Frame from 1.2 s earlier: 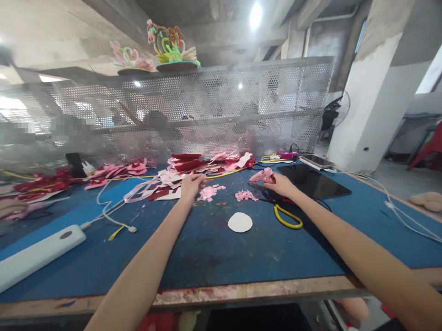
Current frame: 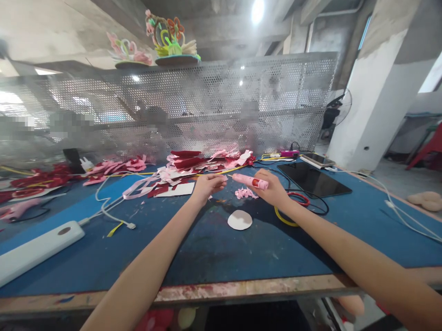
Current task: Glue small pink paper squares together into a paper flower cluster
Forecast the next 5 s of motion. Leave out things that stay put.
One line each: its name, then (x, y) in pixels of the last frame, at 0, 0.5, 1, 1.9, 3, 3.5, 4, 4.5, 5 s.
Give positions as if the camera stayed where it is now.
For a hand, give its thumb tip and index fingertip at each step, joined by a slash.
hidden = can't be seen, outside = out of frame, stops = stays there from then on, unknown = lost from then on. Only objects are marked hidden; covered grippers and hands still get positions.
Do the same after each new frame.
pink hot glue gun: (251, 181) (251, 183) (251, 184) (259, 176) (260, 172) stops
small pink paper flower piece: (227, 179) (228, 180) (228, 181) (236, 186) (242, 190) (242, 187) (240, 186) (241, 190) (241, 191)
left hand: (223, 175)/(225, 176) (225, 176)/(227, 178) (225, 176)/(227, 178) (237, 184)/(234, 183) (241, 190)/(240, 188) (242, 189)/(240, 187) (241, 189)/(238, 181) (240, 193)/(240, 182) (239, 193)/(236, 184)
right hand: (249, 184)/(257, 189) (250, 185)/(259, 190) (251, 186)/(260, 191) (260, 176)/(262, 172) (243, 189)/(241, 189) (244, 189)/(242, 191) (243, 188)/(242, 190) (244, 191)/(244, 193) (242, 189)/(248, 188)

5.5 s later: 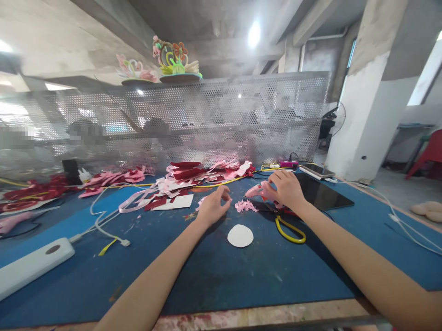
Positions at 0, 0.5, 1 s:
left hand: (229, 201)/(230, 194) (234, 204)/(235, 195) (238, 207)/(237, 202)
right hand: (265, 183)/(269, 185) (262, 192)/(263, 188) (270, 183)/(269, 182)

